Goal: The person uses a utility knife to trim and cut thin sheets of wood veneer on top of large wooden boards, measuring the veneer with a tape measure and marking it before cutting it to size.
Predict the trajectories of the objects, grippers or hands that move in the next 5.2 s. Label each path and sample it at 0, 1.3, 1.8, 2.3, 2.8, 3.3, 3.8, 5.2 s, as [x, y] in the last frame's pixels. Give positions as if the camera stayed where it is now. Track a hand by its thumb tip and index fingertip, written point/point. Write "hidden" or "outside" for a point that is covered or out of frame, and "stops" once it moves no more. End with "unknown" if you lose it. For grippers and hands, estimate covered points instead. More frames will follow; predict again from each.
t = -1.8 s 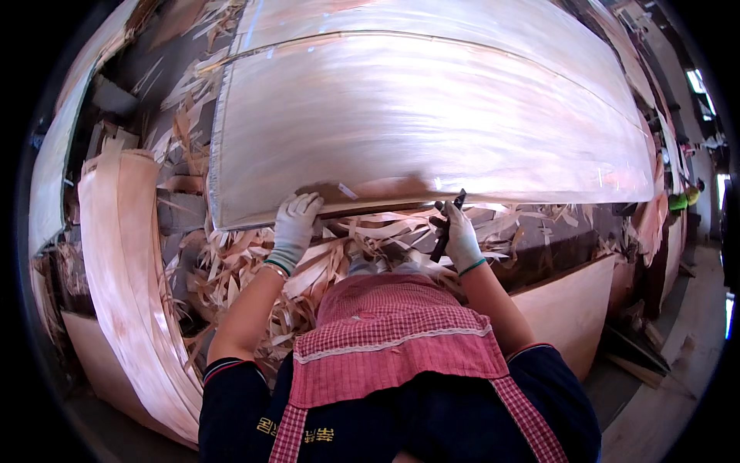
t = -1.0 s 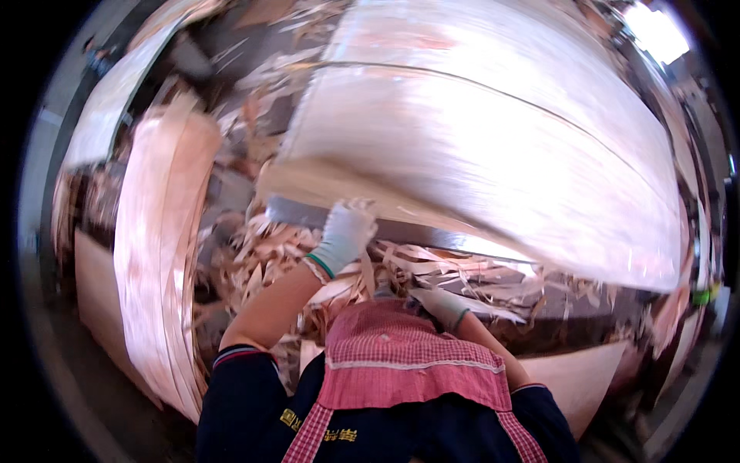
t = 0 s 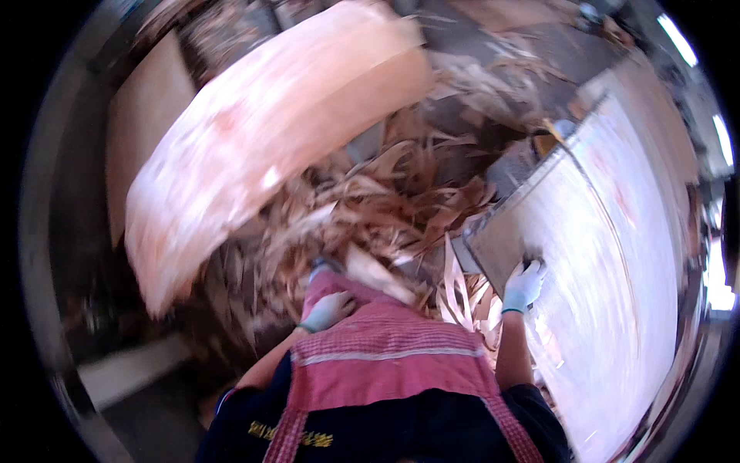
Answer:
black utility knife: [527, 264] [526, 274] [568, 394] outside [474, 449] [458, 453] [480, 447] [537, 264]
large taped veneer sheet: [601, 237] [601, 237] [607, 304] [588, 286] stops
left hand: [355, 304]/[351, 300] [339, 266]/[342, 261] [502, 246]/[507, 238] [542, 287]/[554, 271] [546, 284]/[558, 270] [547, 288]/[559, 273] [546, 289]/[557, 273] [638, 134]/[658, 157]
right hand: [525, 263]/[534, 260] [518, 268]/[529, 268] [568, 391]/[570, 387] [442, 462]/[436, 460] [477, 445]/[471, 445] [459, 451]/[452, 450] [487, 440]/[479, 440] [534, 262]/[543, 264]

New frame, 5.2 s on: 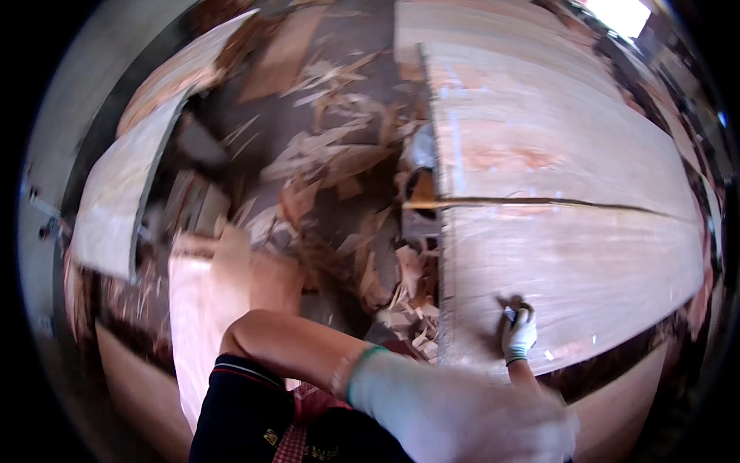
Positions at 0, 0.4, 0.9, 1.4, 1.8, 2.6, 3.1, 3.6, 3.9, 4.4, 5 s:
black utility knife: [513, 316] [523, 317] [462, 248] [453, 212] [440, 163] [506, 178] [476, 187] [496, 99] [539, 97] [553, 168] [591, 174]
large taped veneer sheet: [561, 208] [561, 208] [561, 208] [561, 208] [542, 120] [576, 131] [583, 155] [551, 81] [554, 79] [572, 132] [566, 134]
long thin bamboo stick: [555, 201] [570, 210] [598, 189] [540, 111] [532, 89] [423, 112] [430, 106] [459, 139] [523, 209] [520, 269] [561, 295]
narrow veneer strip: hidden hidden hidden hidden hidden hidden hidden hidden hidden [521, 121] [510, 145]
left hand: [496, 462]/[534, 450] [443, 223]/[461, 202] [453, 164]/[449, 164] [423, 103]/[417, 103] [429, 54]/[423, 50] [403, 103]/[404, 109] [432, 102]/[429, 105] [448, 79]/[441, 95] [444, 107]/[458, 99] [439, 80]/[443, 78] [474, 146]/[475, 150]
right hand: [509, 317]/[518, 310] [518, 313]/[523, 315] [479, 234]/[470, 232] [461, 199]/[449, 202] [449, 154]/[439, 159] [504, 168]/[505, 169] [475, 176]/[473, 180] [494, 88]/[493, 95] [549, 86]/[546, 93] [564, 155]/[555, 164] [594, 150]/[595, 162]

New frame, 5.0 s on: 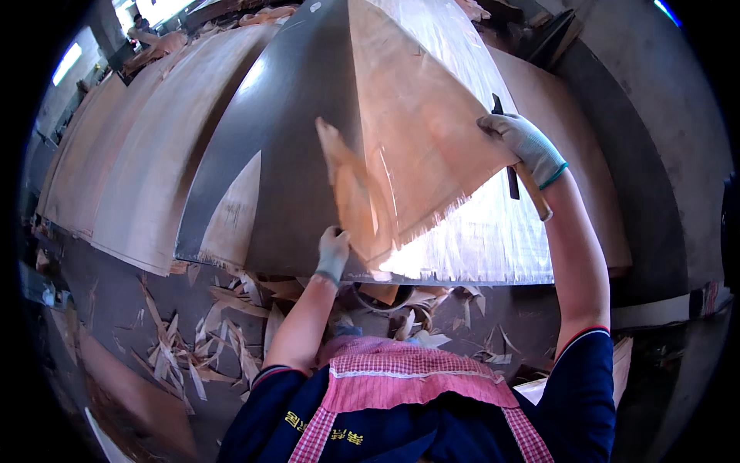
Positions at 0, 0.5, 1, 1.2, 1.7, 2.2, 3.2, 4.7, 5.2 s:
black utility knife: [505, 146] [468, 191] [514, 170] [570, 170] [650, 220] [664, 243] [654, 244] [638, 248] [633, 252]
large taped veneer sheet: [434, 139] [463, 142] [490, 146] [499, 138] [550, 142] [602, 170] [613, 191] [588, 213] [582, 226]
long thin bamboo stick: [532, 191] [478, 254] [471, 220] [521, 217] [641, 249] [657, 264] [652, 267] [640, 269] [635, 272]
narrow veneer strip: [350, 189] [213, 316] hidden hidden hidden hidden hidden hidden hidden
left hand: [346, 232]/[346, 231] [184, 320]/[176, 317] [360, 272]/[358, 260] [460, 296]/[458, 291] [573, 290]/[569, 290] [537, 271]/[530, 259] [564, 245]/[559, 246] [561, 273]/[557, 273] [556, 277]/[555, 280]
right hand: [484, 127]/[481, 128] [447, 191]/[442, 183] [504, 173]/[500, 185] [573, 174]/[568, 179] [649, 202]/[643, 205] [661, 230]/[658, 234] [650, 244]/[652, 246] [636, 247]/[638, 246] [630, 252]/[632, 250]

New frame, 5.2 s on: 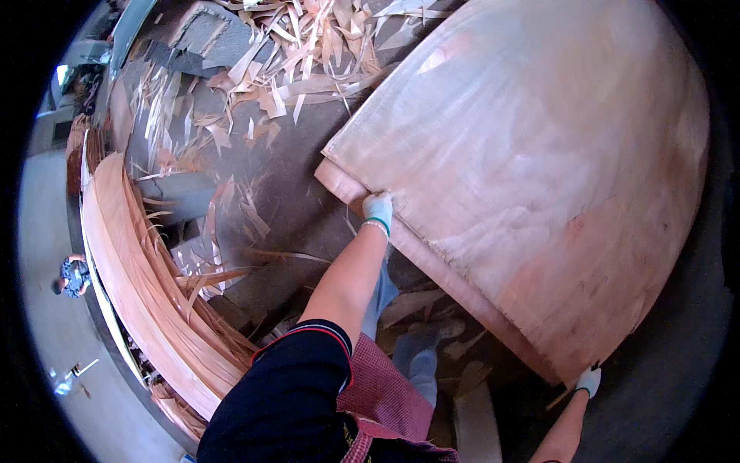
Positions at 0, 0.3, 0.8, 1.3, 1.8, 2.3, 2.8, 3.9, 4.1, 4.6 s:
black utility knife: [594, 368] [586, 360] [575, 348] [534, 363] [532, 417] [546, 425] [598, 412] hidden hidden hidden
large taped veneer sheet: [543, 174] [526, 201] [531, 229] [538, 217] [579, 205] [594, 88] stops
long thin bamboo stick: [561, 397] [553, 390] [542, 376] [546, 390] [548, 402] [562, 410] [698, 313] [347, 218] [257, 237] hidden
left hand: [386, 191]/[386, 195] [380, 186]/[382, 196] [373, 181]/[371, 188] [449, 265]/[450, 248] [440, 261]/[443, 236] [442, 282]/[436, 269] [411, 324]/[404, 314] [218, 317]/[214, 307] [192, 311]/[191, 302] [99, 220]/[108, 213]
right hand: [590, 359]/[598, 362] [581, 354]/[586, 356] [572, 345]/[574, 351] [533, 364]/[540, 366] [534, 413]/[533, 417] [551, 422]/[546, 428] [600, 409]/[594, 414] unknown

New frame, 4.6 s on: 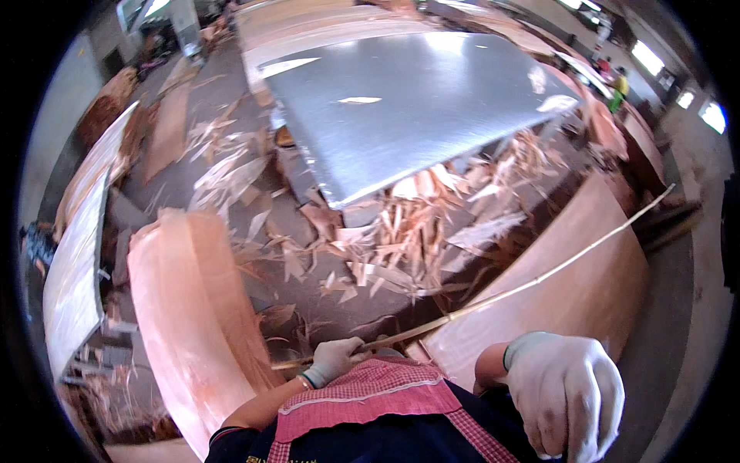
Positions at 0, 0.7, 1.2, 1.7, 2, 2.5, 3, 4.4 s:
black utility knife: [460, 346] [322, 143] [262, 84] [250, 88] [245, 90] [248, 83] [255, 101] [254, 76]
long thin bamboo stick: [520, 288] [299, 101] [263, 72] [233, 50] [227, 48] [254, 51] [272, 71] [282, 58]
pointed veneer offcut: [287, 66] [287, 66] [287, 66] [279, 78] [225, 98] [237, 90] [237, 90] hidden
large veneer sheet with a hole: [335, 32] [335, 32] [335, 32] [335, 32] [335, 32] [335, 32] [273, 76] [274, 58]
left hand: [368, 355]/[360, 348] [229, 188]/[227, 190] [198, 143]/[199, 143] [179, 112]/[178, 114] [193, 81]/[192, 84] [225, 69]/[223, 72] [243, 80]/[243, 84] [238, 76]/[237, 79]
right hand: [606, 411]/[596, 434] [320, 122]/[317, 133] [263, 70]/[261, 77] [284, 85]/[288, 87] [242, 91]/[246, 92] [244, 84]/[244, 85] [254, 99]/[254, 103] [254, 75]/[256, 77]

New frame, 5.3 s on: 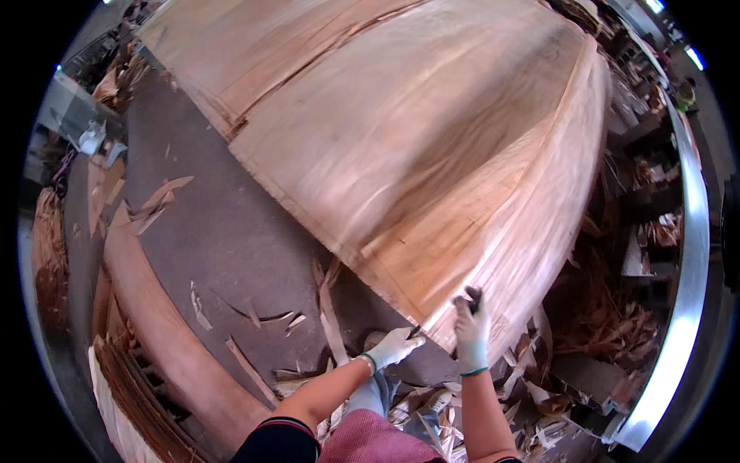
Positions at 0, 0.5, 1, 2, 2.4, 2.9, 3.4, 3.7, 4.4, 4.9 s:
black utility knife: [474, 301] [541, 342] hidden hidden hidden [659, 436] [641, 437] [631, 446] outside [638, 437]
long thin bamboo stick: [419, 330] [484, 408] hidden hidden hidden [642, 451] [642, 436] [653, 426] [672, 405] [689, 379]
large veneer sheet with a hole: [451, 174] [459, 158] [625, 309] [687, 344] [685, 364] [682, 362] [662, 362] [667, 374] [667, 381] [679, 372]
left hand: [425, 341]/[417, 347] [469, 393]/[472, 383] [343, 394]/[344, 382] [634, 371]/[633, 365] [668, 420]/[667, 420] [613, 430]/[611, 429] [616, 423]/[615, 422] [623, 433]/[626, 430] [618, 429]/[624, 422] [622, 430]/[626, 422]
right hand: [456, 297]/[462, 288] [529, 327]/[529, 327] outside unknown

